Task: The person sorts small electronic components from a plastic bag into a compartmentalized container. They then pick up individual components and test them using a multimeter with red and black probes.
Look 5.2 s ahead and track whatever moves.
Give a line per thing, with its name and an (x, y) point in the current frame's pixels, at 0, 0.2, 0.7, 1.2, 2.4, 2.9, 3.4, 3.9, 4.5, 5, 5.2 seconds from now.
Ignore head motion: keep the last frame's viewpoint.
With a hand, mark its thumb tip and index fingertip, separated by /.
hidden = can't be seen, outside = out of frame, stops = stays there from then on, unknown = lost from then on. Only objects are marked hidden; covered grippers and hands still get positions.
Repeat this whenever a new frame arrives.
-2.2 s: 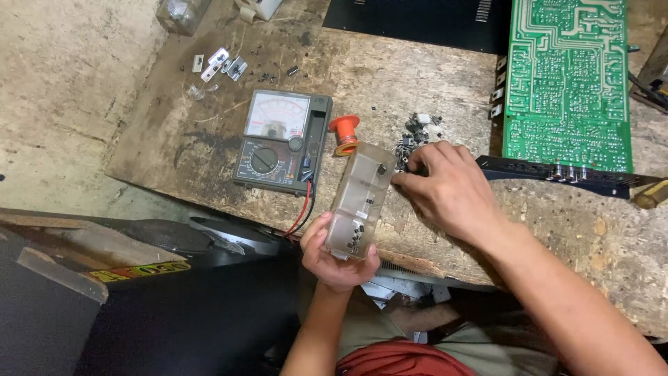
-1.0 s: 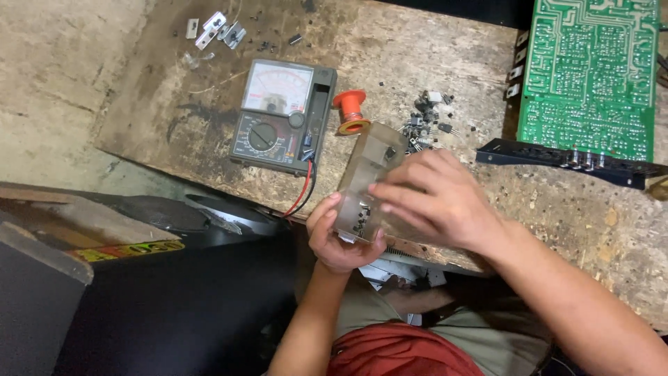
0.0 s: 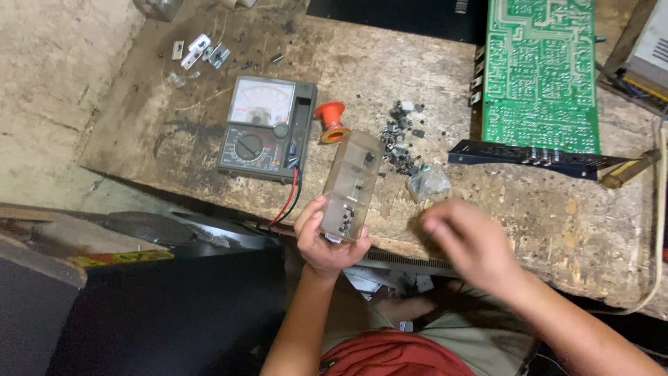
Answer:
clear plastic compartment box: (352, 186) (351, 187) (359, 179) (356, 180) (359, 179) stops
left hand: (364, 226)/(320, 214) (364, 230)/(317, 216) (370, 227)/(322, 214) (368, 224)/(324, 213) (375, 219)/(341, 214) (376, 223)/(343, 213) (372, 224)/(336, 219) (369, 224)/(334, 219) (374, 225)/(341, 217) stops
right hand: (430, 226)/(423, 221) (456, 157)/(455, 162) (459, 148)/(453, 155) (379, 204)/(379, 201) (385, 188)/(383, 182) (361, 225)/(366, 225) (389, 158)/(388, 155) (362, 184)/(357, 178) (357, 239)/(369, 231) stops

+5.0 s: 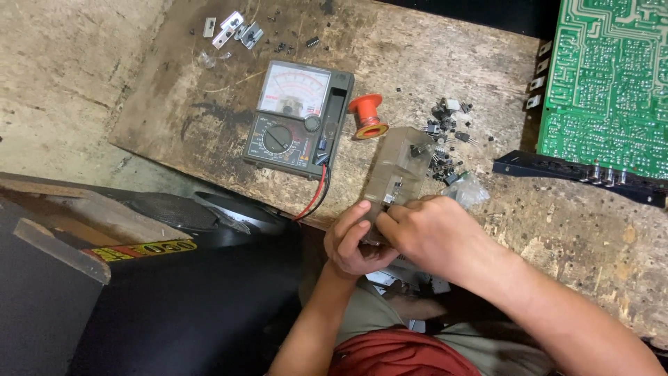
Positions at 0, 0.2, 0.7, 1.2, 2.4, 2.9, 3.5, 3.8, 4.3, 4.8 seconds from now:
clear plastic compartment box: (396, 183) (396, 183) (397, 185) (390, 189) (389, 195) (398, 213) (401, 217) stops
small clear plastic bag of components: (468, 191) (468, 191) (468, 191) hidden hidden hidden (513, 226) (523, 225) (499, 207) (480, 205)
left hand: (405, 236)/(368, 226) (403, 238)/(368, 226) (407, 236)/(370, 227) (406, 229)/(367, 224) (406, 232)/(368, 220) (410, 228)/(359, 220) (388, 227)/(353, 197) (520, 257)/(503, 191) (478, 231)/(476, 186) (454, 215)/(454, 192)
right hand: (382, 243)/(398, 234) (381, 247)/(397, 238) (384, 241)/(399, 236) (399, 213)/(405, 222) (410, 182)/(403, 182) (464, 212)/(475, 206) (523, 226)/(511, 209) (523, 223)/(519, 200) (535, 179)/(530, 166) (519, 193)/(517, 177)

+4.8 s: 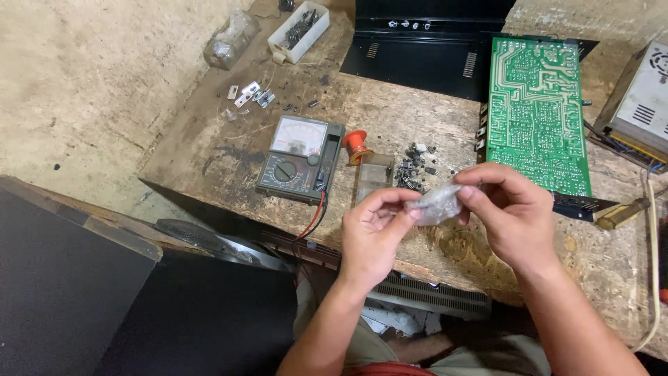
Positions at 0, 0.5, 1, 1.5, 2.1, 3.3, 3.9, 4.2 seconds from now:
small clear plastic bag of components: (436, 205) (447, 227) (443, 230) (453, 216) (450, 222) (453, 239) (448, 238) (445, 232)
left hand: (419, 215)/(417, 196) (417, 230)/(413, 236) (412, 227)/(400, 242) (429, 242)/(430, 222) (420, 238)/(426, 228) (419, 245)/(423, 251) (417, 243)/(413, 261) (419, 230)/(401, 186)
right hand: (461, 194)/(458, 183) (470, 247)/(475, 249) (461, 256)/(473, 263) (476, 236)/(481, 243) (475, 244)/(479, 246) (478, 261)/(473, 259) (475, 259)/(470, 257) (469, 247)/(470, 244)

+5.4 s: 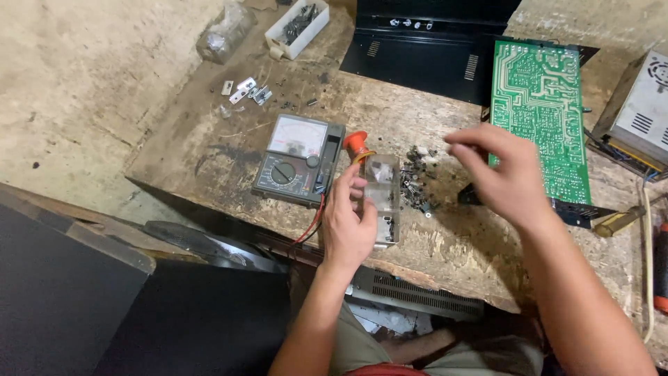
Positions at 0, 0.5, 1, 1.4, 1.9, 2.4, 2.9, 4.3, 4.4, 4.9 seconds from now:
small green capacitor: (427, 208) (427, 208) (427, 208) (428, 205) (429, 202) (430, 199) (457, 189) (493, 174) stops
left hand: (366, 201)/(356, 167) (351, 188)/(348, 168) (352, 187)/(351, 169) (354, 188)/(357, 171) (353, 190)/(363, 174) (352, 187)/(363, 173) (362, 186)/(367, 173) stops

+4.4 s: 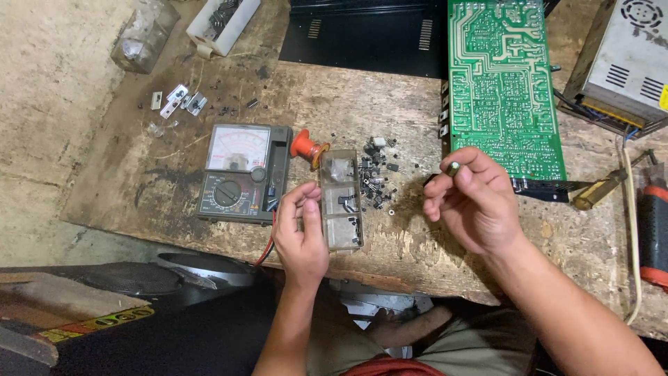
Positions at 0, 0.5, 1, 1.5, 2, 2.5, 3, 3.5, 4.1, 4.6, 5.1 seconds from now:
small green capacitor: (453, 168) (453, 165) (453, 168) (450, 172) (393, 192) (340, 210) stops
small black capacitor: hidden hidden hidden hidden hidden (393, 168) (394, 169) (355, 224) (354, 224) (350, 218) (364, 202)
left hand: (306, 204)/(314, 186) (309, 201)/(314, 187) (308, 203)/(314, 187) (310, 202)/(314, 187) (309, 206)/(312, 190) (325, 210)/(314, 185) (324, 209)/(316, 190) (364, 230)/(350, 214) (357, 228)/(352, 226) (348, 220)/(349, 225) (359, 202)/(358, 206)
right hand: (460, 172)/(446, 165) (461, 169)/(452, 162) (464, 168)/(456, 166) (462, 170)/(454, 169) (365, 192)/(354, 179) (399, 195)/(402, 189) (407, 185)/(411, 181) (368, 226)/(365, 223) (358, 224)/(355, 229) (359, 217)/(351, 216) (373, 203)/(364, 199)

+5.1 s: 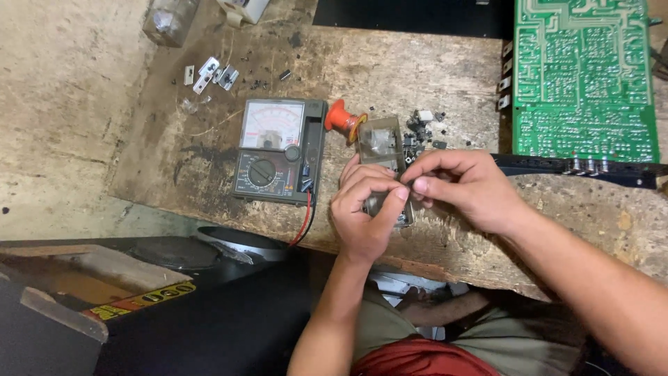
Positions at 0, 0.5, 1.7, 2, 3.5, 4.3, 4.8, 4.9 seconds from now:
left hand: (404, 186)/(402, 190) (399, 191)/(406, 188) (364, 190)/(351, 162) (364, 188)/(354, 162) (411, 190)/(408, 189) (408, 192)/(406, 195) stops
right hand: (419, 186)/(409, 182) (425, 175)/(414, 170) (443, 185)/(445, 182) (412, 175)/(414, 168) (420, 188)/(422, 157) (418, 194)/(414, 134) (417, 194)/(414, 137) (416, 195)/(413, 140)

